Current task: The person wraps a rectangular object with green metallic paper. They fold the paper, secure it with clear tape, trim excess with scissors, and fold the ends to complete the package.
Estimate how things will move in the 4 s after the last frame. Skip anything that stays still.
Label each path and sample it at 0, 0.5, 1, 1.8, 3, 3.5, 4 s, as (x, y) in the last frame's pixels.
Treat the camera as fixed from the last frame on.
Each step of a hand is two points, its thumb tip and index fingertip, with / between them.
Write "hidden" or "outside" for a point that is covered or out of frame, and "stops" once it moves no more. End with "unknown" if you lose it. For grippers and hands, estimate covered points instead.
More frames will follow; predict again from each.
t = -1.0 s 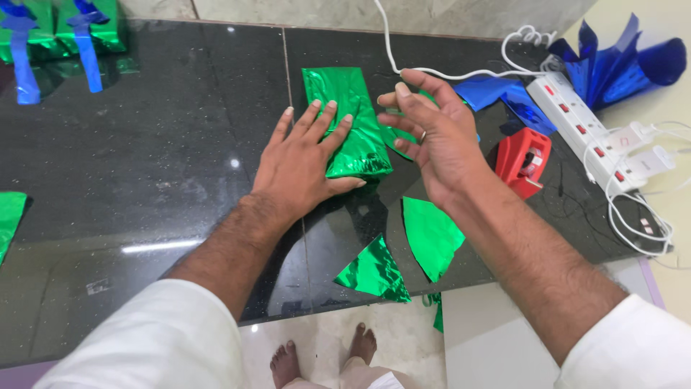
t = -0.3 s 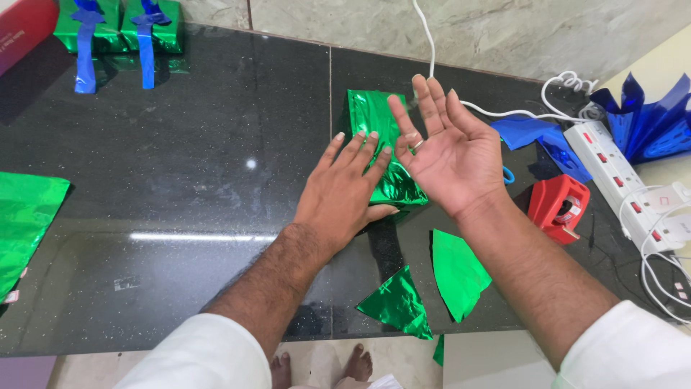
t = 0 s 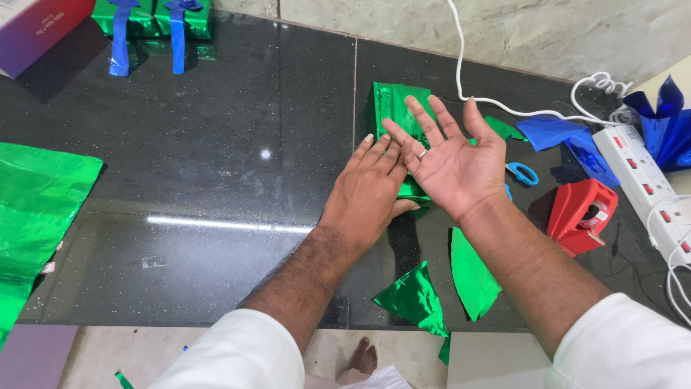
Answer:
box wrapped in green metallic paper: (404, 140) (404, 140) (404, 140) (404, 140) (408, 179) (406, 176) (402, 156)
piece of clear tape: hidden (379, 134) (401, 137) (411, 93) hidden hidden hidden
left hand: (414, 208)/(406, 151) (390, 138)/(379, 125) (401, 136)/(389, 136) (378, 94)/(391, 81) (393, 125)/(384, 117) (410, 100)/(400, 94) (429, 72)/(430, 57)
right hand: (472, 97)/(427, 93) (480, 92)/(421, 103) (482, 97)/(423, 105) (438, 106)/(424, 109) (435, 127)/(473, 97) (443, 106)/(480, 78) (457, 80)/(495, 32)

